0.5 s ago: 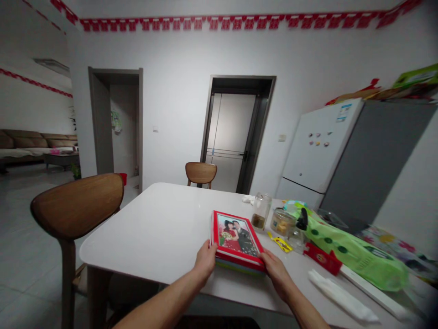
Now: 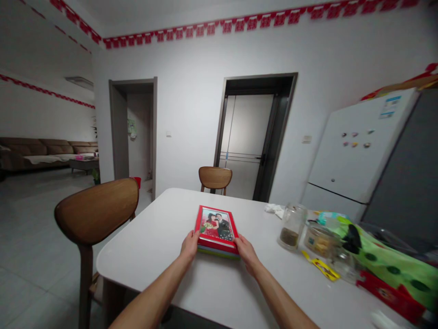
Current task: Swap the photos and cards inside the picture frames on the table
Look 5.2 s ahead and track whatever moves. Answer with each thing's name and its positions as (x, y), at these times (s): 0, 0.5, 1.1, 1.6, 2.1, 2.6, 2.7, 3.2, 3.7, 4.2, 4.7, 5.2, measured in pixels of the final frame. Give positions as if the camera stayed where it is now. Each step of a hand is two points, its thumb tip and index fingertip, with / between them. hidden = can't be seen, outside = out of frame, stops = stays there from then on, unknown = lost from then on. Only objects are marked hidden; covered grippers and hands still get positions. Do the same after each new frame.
red picture frame: (217, 227) (225, 264) (225, 264) (225, 264) (225, 264) (225, 264) (222, 243) (224, 271) outside outside (241, 327) (233, 323)
red picture frame: (218, 248) (217, 229) stops
green picture frame: (218, 255) (224, 287) (224, 287) (224, 287) (224, 287) (224, 287) (224, 287) (224, 287) (224, 287) hidden hidden hidden
brown backing board: hidden hidden hidden hidden hidden hidden hidden hidden outside (224, 322) (226, 309) (224, 310)
wedding photo with red dress: (217, 225) (218, 229) (218, 229) (218, 229) (218, 229) (218, 229) (216, 228) (214, 246) hidden hidden hidden hidden
left hand: (200, 229)/(202, 231) (196, 265)/(194, 251) (204, 270)/(202, 254) (248, 242)/(220, 184) (204, 201)/(212, 226) (207, 209)/(218, 236) (204, 224)/(212, 244) (210, 254)/(209, 249) outside outside outside/(206, 327) outside/(208, 319)

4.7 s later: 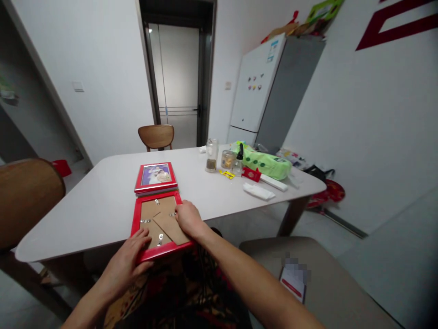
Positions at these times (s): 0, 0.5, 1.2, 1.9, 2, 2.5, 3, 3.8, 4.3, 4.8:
red picture frame: (161, 222) (155, 223) (143, 227) (147, 230) (147, 230) (149, 227) (159, 249) (164, 224) (168, 221) (166, 217)
brown backing board: (162, 222) (158, 223) (144, 224) (144, 233) (144, 234) (148, 225) (126, 222) (89, 234) (81, 234) (81, 234)
wedding photo with red dress: hidden hidden hidden hidden hidden hidden hidden (160, 222) (167, 220) (144, 203)
left hand: (150, 259)/(151, 240) (147, 259)/(151, 234) (151, 265)/(150, 236) (151, 266)/(148, 239) (151, 265)/(148, 239) (148, 267)/(149, 246) (130, 233)/(124, 218) (90, 232)/(85, 221) (169, 254)/(161, 230) (139, 227)/(138, 202)
right hand: (179, 212)/(178, 213) (175, 209)/(174, 209) (152, 233)/(148, 230) (148, 210)/(149, 209) (149, 209)/(148, 208) (159, 228)/(158, 218) (142, 220)/(141, 212) (176, 216)/(178, 205) (183, 212)/(181, 208) (175, 204)/(177, 207)

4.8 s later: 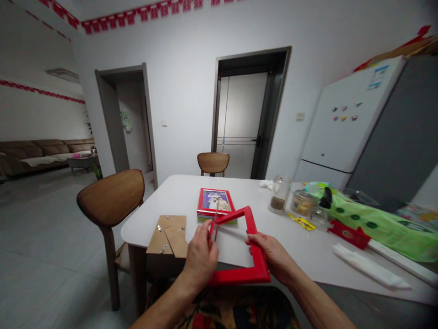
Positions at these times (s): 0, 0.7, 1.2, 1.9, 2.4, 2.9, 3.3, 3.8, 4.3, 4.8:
red picture frame: (233, 247) (237, 256) (236, 256) (238, 258) (237, 255) (235, 254) (233, 253) stops
brown backing board: (169, 235) (169, 235) (169, 235) (169, 235) (169, 235) (169, 235) (169, 235) (169, 231) (182, 238) (225, 242)
wedding photo with red dress: (215, 224) (201, 250) (198, 237) (243, 254) (237, 250) (235, 248) (231, 249) stops
left hand: (212, 246)/(214, 223) (184, 260)/(178, 243) (195, 255)/(204, 240) (220, 275)/(214, 249) (221, 295)/(223, 269) (219, 294)/(222, 280) (217, 292)/(222, 277) (172, 265)/(181, 241) (180, 246)/(188, 239) (239, 266)/(244, 256)
right hand: (247, 236)/(247, 240) (258, 253)/(257, 252) (250, 246)/(247, 238) (254, 245)/(243, 235) (251, 241)/(243, 234) (246, 235)/(242, 234) (243, 239)/(244, 242) (237, 243)/(237, 236) (199, 243)/(199, 232) (245, 264)/(240, 246)

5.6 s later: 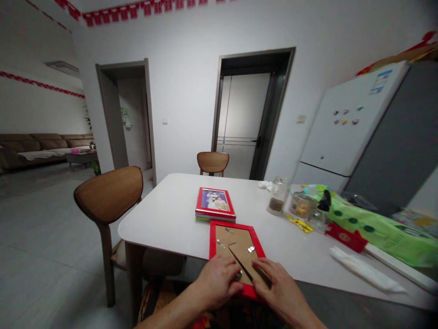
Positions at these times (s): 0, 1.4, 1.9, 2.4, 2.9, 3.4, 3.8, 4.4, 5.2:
red picture frame: (237, 253) (220, 250) (219, 250) (219, 252) (217, 257) (220, 258) (221, 260) (222, 235) (230, 261)
brown backing board: (236, 253) (220, 250) (216, 246) (218, 248) (216, 257) (219, 256) (219, 257) (223, 233) hidden
left hand: (244, 291)/(244, 277) (216, 291)/(214, 271) (215, 293)/(214, 265) (213, 294)/(213, 267) (213, 303)/(212, 267) (236, 302)/(235, 276) (234, 300)/(234, 279) (225, 270)/(227, 257) (213, 287)/(207, 259)
right hand: (257, 279)/(252, 262) (231, 249)/(230, 245) (218, 246)/(213, 240) (208, 243)/(203, 240) (213, 228)/(216, 230) (220, 228)/(218, 230) (217, 228)/(218, 231) (243, 231)/(236, 236) (250, 258)/(247, 249)

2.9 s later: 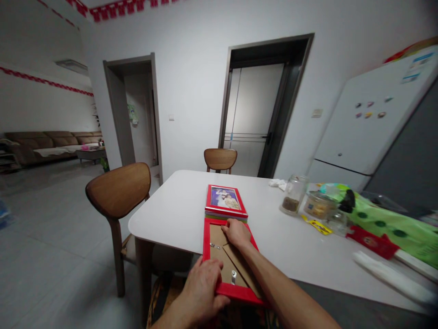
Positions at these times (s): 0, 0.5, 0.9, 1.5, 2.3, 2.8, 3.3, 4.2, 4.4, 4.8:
red picture frame: (229, 257) (232, 259) (234, 260) (235, 235) (245, 262) (268, 267) (296, 241) (289, 239) stops
red picture frame: (226, 199) (226, 199) (226, 199) (226, 199) (226, 199) (226, 199) (226, 199) (227, 200) (233, 202) (237, 217)
brown backing board: (228, 257) (231, 256) (230, 257) (235, 233) hidden hidden hidden hidden hidden hidden
wedding photo with red dress: hidden hidden hidden hidden (245, 260) (268, 265) (296, 239) (289, 238) stops
left hand: (227, 305)/(224, 268) (251, 306)/(248, 278) (248, 303)/(248, 280) (241, 273)/(242, 258) (228, 290)/(219, 259) (252, 302)/(247, 274) (278, 258)/(276, 249) (214, 214)/(213, 208) (217, 222)/(215, 216) (233, 217)/(228, 206)
right hand: (223, 226)/(226, 229) (231, 227)/(229, 229) (227, 227)/(229, 230) (257, 231)/(249, 236) (265, 260)/(261, 250) (293, 273)/(286, 256) (320, 248)/(313, 238) (246, 208)/(244, 205) unknown

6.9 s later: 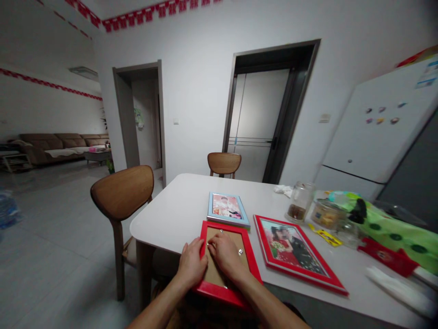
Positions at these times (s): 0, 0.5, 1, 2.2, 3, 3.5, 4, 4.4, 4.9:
brown backing board: (229, 256) (222, 262) (225, 256) (186, 240) (169, 238) stops
purple wedding photo: hidden hidden hidden (231, 256) (229, 246) (198, 237) (199, 249) (200, 248) (195, 237)
left hand: (204, 255)/(206, 240) (206, 256)/(208, 240) (207, 255)/(207, 239) (173, 228)/(173, 235) (255, 293)/(247, 254) (188, 241)/(188, 223) (176, 259)/(178, 246) (188, 277)/(195, 252) (188, 252)/(198, 241)
right hand: (210, 244)/(209, 247) (221, 237)/(218, 235) (236, 281)/(227, 276) (252, 258)/(251, 251) (252, 256)/(244, 257) (256, 259)/(257, 245) (257, 268)/(254, 258) (245, 261)/(243, 251) (243, 260)/(239, 251)

